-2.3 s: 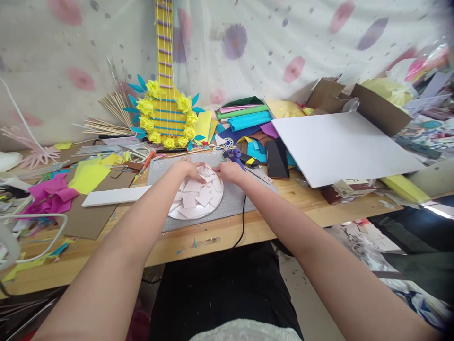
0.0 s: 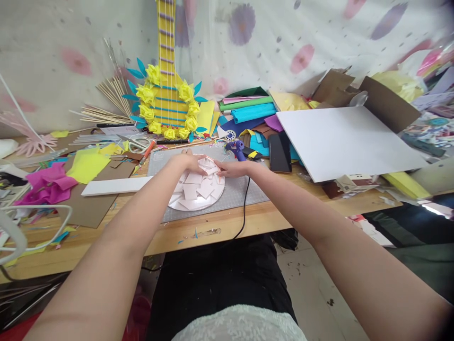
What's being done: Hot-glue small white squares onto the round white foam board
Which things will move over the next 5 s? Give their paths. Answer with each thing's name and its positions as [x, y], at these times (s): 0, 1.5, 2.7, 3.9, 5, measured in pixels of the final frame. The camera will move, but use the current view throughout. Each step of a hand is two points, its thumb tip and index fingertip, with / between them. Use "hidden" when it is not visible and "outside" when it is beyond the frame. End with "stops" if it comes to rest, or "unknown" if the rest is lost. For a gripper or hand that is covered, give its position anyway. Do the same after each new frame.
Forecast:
left hand: [209, 176]/[205, 155] [220, 184]/[209, 157] [216, 181]/[210, 153] [182, 164]/[188, 150] [180, 164]/[185, 152]

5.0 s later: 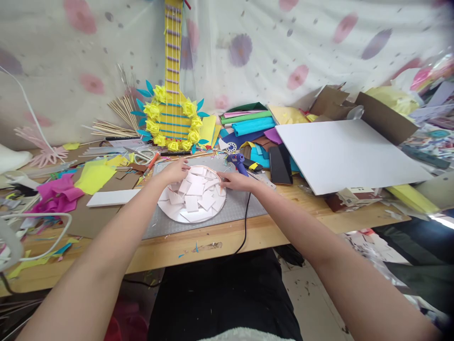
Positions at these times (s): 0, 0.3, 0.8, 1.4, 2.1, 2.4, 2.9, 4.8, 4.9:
purple hot glue gun: [238, 161] [238, 161] [234, 151] [195, 146] [193, 149] [194, 147] [198, 144] [233, 155] [234, 155]
left hand: [183, 175]/[188, 163] [183, 169]/[184, 164] [186, 170]/[186, 165] [185, 171]/[181, 165] [179, 171]/[179, 165] [180, 171]/[180, 165] [184, 170]/[188, 168] [184, 166]/[188, 161] [182, 162]/[183, 158]
right hand: [220, 183]/[216, 176] [242, 171]/[247, 174] [231, 162]/[232, 159] [193, 156]/[204, 159] [194, 159]/[203, 159] [194, 159]/[203, 158] [198, 156]/[206, 155] [226, 161]/[229, 165] [227, 161]/[229, 165]

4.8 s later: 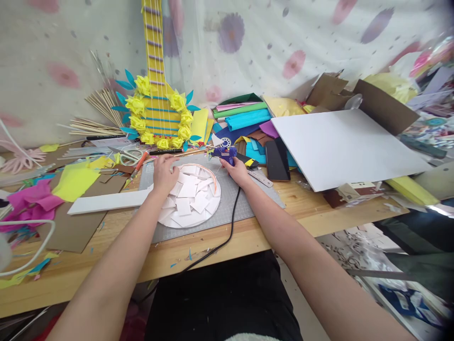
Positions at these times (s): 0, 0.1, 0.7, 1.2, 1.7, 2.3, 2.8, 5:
purple hot glue gun: [226, 153] [227, 153] [236, 149] [237, 151] [245, 148] [249, 146] [234, 153] hidden
small white foam square: hidden hidden [216, 140] [216, 140] [216, 140] [217, 138] [181, 148] [185, 158]
right hand: [220, 159]/[223, 163] [221, 159]/[224, 163] [229, 154]/[232, 160] [230, 157]/[233, 157] [238, 150]/[241, 153] [242, 147]/[243, 152] [229, 154]/[229, 161] unknown

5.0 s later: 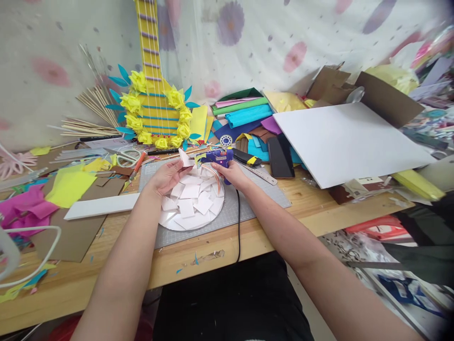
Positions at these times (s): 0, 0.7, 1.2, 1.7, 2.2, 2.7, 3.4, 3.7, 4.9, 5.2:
purple hot glue gun: hidden [222, 156] [221, 157] [221, 159] [221, 158] [239, 152] stops
small white foam square: [186, 158] [189, 161] [187, 160] [185, 159] [186, 160] [199, 167] [207, 174] stops
left hand: [186, 162]/[189, 160] [190, 164]/[192, 161] [187, 164]/[190, 160] [186, 162]/[188, 160] [186, 162]/[188, 160] [201, 174]/[199, 157] [205, 183]/[209, 159] [208, 178]/[209, 160] [214, 182]/[209, 173] [212, 183]/[209, 174]

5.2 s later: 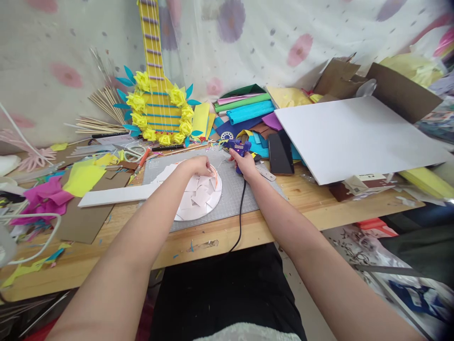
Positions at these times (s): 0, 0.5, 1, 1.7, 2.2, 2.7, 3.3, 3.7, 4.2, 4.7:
purple hot glue gun: [239, 148] [240, 148] [240, 148] [239, 148] [239, 149] [238, 149] [238, 149] [239, 149] [239, 149] [250, 146]
round white foam board with long neck: [189, 191] [189, 191] [189, 191] [189, 191] [189, 191] [189, 191] [189, 191] [189, 191] [188, 190] [180, 177]
left hand: [211, 178]/[209, 170] [211, 179]/[209, 172] [212, 178]/[209, 173] [211, 178]/[208, 174] [209, 179]/[208, 174] [213, 178]/[209, 171] [213, 174]/[208, 168] [180, 155]/[175, 153] [179, 169]/[176, 164] [169, 159]/[164, 153]
right hand: [229, 148]/[232, 156] [230, 148]/[233, 155] [230, 148]/[233, 155] [230, 150]/[232, 155] [229, 149]/[232, 157] [229, 150]/[231, 157] [228, 150]/[232, 158] [229, 150]/[232, 157] [229, 149]/[233, 157] [243, 143]/[241, 154]

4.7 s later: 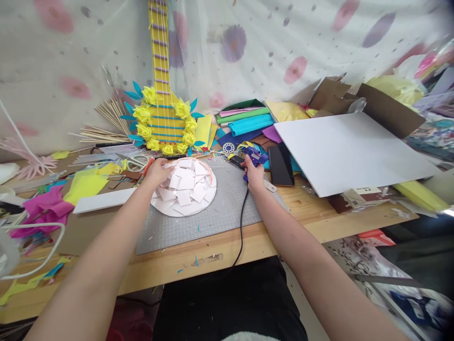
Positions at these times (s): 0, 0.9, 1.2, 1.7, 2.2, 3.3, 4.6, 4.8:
purple hot glue gun: [253, 157] [231, 167] [231, 165] [232, 164] [234, 167] [234, 165] [224, 171] [220, 173]
tiny white foam piece: hidden hidden hidden hidden hidden [202, 168] [188, 174] [189, 175]
left hand: [173, 169]/[168, 162] [188, 161]/[189, 163] [188, 164]/[189, 167] [170, 172]/[173, 167] [170, 180]/[167, 171] [205, 167]/[205, 169] [187, 176]/[185, 174] [190, 178]/[187, 174]
right hand: [246, 154]/[243, 164] [225, 172]/[229, 168] [226, 172]/[229, 166] [227, 170]/[230, 167] [234, 173]/[236, 165] [203, 170]/[209, 169] [218, 175]/[221, 182] [215, 178]/[222, 187]

